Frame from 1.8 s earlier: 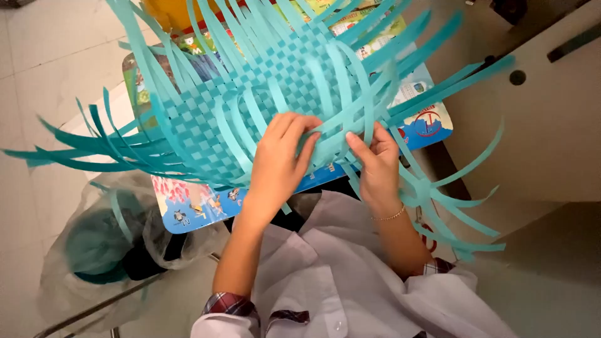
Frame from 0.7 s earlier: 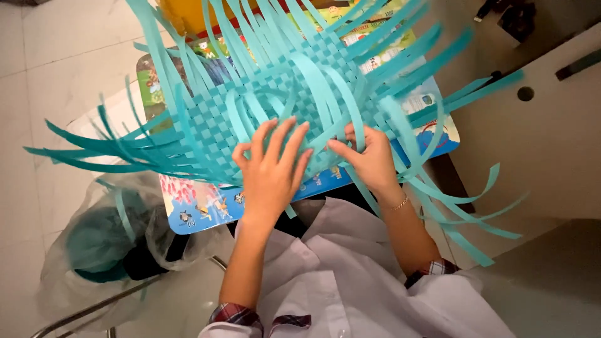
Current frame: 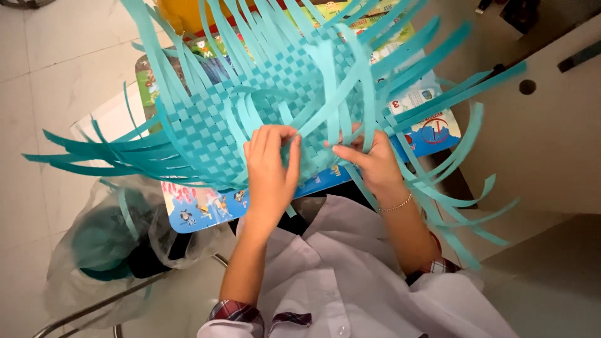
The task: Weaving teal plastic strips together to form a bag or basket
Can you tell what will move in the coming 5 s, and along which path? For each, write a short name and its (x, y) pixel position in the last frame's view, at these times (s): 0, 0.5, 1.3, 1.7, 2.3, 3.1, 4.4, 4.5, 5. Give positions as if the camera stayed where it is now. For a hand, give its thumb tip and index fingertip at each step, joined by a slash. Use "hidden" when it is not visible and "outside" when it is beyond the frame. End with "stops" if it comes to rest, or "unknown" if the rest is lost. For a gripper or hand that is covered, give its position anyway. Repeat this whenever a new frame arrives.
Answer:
left hand: (295, 138)/(296, 140) (308, 142)/(310, 141) (303, 140)/(311, 114) (308, 135)/(312, 126) (305, 136)/(316, 128) (311, 138)/(318, 116) (263, 205)/(245, 199) (259, 193)/(245, 184) (262, 176)/(259, 161)
right hand: (330, 152)/(335, 141) (336, 144)/(337, 134) (331, 136)/(340, 125) (329, 136)/(339, 129) (343, 136)/(340, 125) (345, 126)/(347, 108) (324, 200)/(315, 193) (321, 180)/(311, 168) (283, 179)/(290, 153)

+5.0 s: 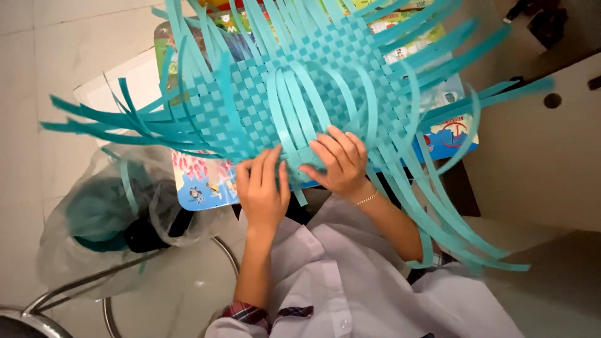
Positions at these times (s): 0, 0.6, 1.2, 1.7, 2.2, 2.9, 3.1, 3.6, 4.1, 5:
teal woven plastic-strip basket: (300, 96) (302, 94) (295, 96) (295, 97) (300, 96) (303, 96) (300, 95) (307, 91) (318, 91) (354, 88)
left hand: (281, 161)/(281, 146) (277, 153)/(246, 126) (280, 163)/(264, 148) (291, 158)/(271, 162) (292, 156)/(262, 141) (178, 161)/(164, 148) (214, 153)/(195, 143) (234, 152)/(222, 128) (252, 156)/(232, 133) (303, 178)/(312, 160)
right hand: (301, 167)/(312, 141) (330, 152)/(323, 142) (308, 151)/(310, 129) (326, 149)/(315, 130) (331, 153)/(317, 135) (330, 205)/(321, 199) (344, 187)/(345, 165) (355, 173)/(371, 147) (352, 179)/(363, 160) (347, 183)/(435, 152)

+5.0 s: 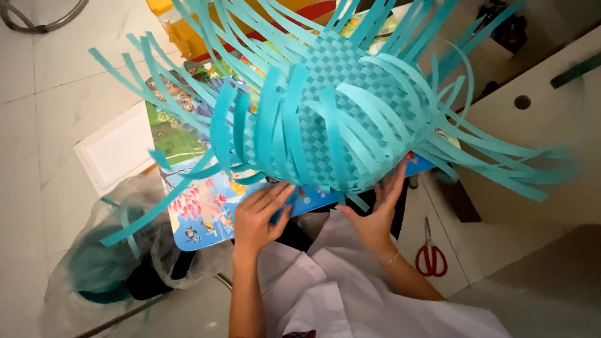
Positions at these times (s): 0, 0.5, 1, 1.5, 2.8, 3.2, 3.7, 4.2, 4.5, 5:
teal woven plastic-strip basket: (325, 117) (326, 117) (329, 118) (331, 115) (249, 145) (246, 151) (232, 161) (245, 160) (260, 157) (251, 150)
left hand: (289, 205)/(296, 187) (289, 206)/(296, 190) (290, 206)/(291, 200) (294, 207)/(292, 205) (337, 205)/(351, 193) (353, 194)/(366, 178) (298, 266)/(294, 241) (227, 230)/(178, 228) (210, 201)/(172, 186) (162, 196)/(137, 180)
right hand: (333, 205)/(409, 165) (346, 196)/(410, 165) (422, 182)/(410, 164) (421, 153)/(417, 154) (299, 271)/(298, 225) (381, 176)/(377, 164) (344, 180)/(334, 182) (354, 177)/(350, 183) (352, 190)/(347, 194) (348, 199)/(346, 184)

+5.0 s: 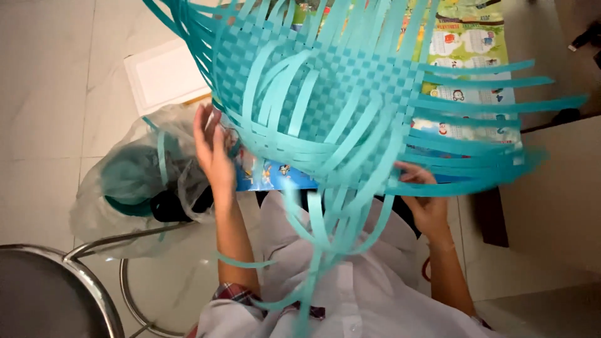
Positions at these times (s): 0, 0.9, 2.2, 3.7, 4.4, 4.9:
teal woven plastic-strip basket: (315, 108) (322, 110) (303, 102) (296, 98) (288, 88) (293, 73)
left hand: (219, 129)/(200, 107) (234, 117)/(228, 111) (211, 90)/(206, 80) (326, 171)/(309, 142) (291, 149)/(287, 154) (276, 119)/(270, 124)
right hand: (400, 186)/(403, 171) (440, 169)/(432, 163) (390, 186)/(376, 179) (357, 144)/(344, 138) (375, 160)/(367, 135) (360, 155)/(357, 135)

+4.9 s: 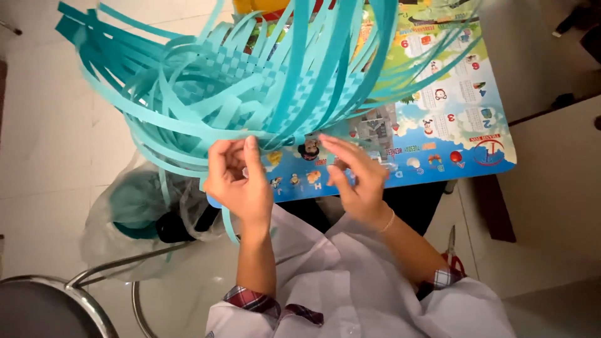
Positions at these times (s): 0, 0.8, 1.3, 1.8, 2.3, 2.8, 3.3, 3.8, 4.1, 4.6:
teal woven plastic-strip basket: (258, 94) (257, 102) (260, 107) (257, 116) (253, 126) (261, 125) (272, 120) (307, 117) (342, 113) (337, 109)
left hand: (247, 138)/(241, 143) (278, 222)/(281, 210) (261, 179)/(243, 163) (273, 194)/(265, 187) (225, 243)/(206, 223) (237, 250)/(210, 204) (314, 257)/(295, 206) (307, 225)/(326, 218) (345, 168)/(362, 153) (337, 139)/(369, 100)
right hand: (331, 165)/(326, 145) (312, 139)/(313, 153) (318, 152)/(312, 152) (298, 168)/(304, 159) (314, 217)/(313, 208) (326, 227)/(330, 211) (397, 165)/(393, 175) (484, 177)/(481, 166) (429, 209)/(428, 199) (381, 202)/(388, 183)

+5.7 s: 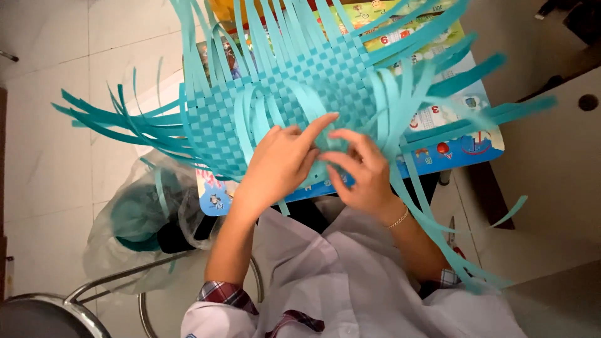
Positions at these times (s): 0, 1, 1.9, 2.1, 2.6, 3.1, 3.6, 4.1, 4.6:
teal woven plastic-strip basket: (286, 113) (288, 113) (295, 110) (295, 109) (292, 112) (294, 109) (293, 108) (303, 110) (302, 109)
left hand: (314, 153)/(332, 118) (314, 147)/(323, 96) (280, 188)/(265, 178) (279, 181)/(257, 164) (293, 183)/(262, 166) (325, 159)/(324, 153) (325, 161)/(323, 156) (317, 220)/(323, 209) (341, 165)/(342, 133)
right hand: (330, 163)/(320, 160) (347, 149)/(345, 140) (350, 150)/(353, 146) (350, 153)/(328, 143) (352, 156)/(325, 146) (363, 155)/(354, 156) (347, 159)/(349, 156) (362, 191)/(356, 184) (365, 174)/(364, 155)

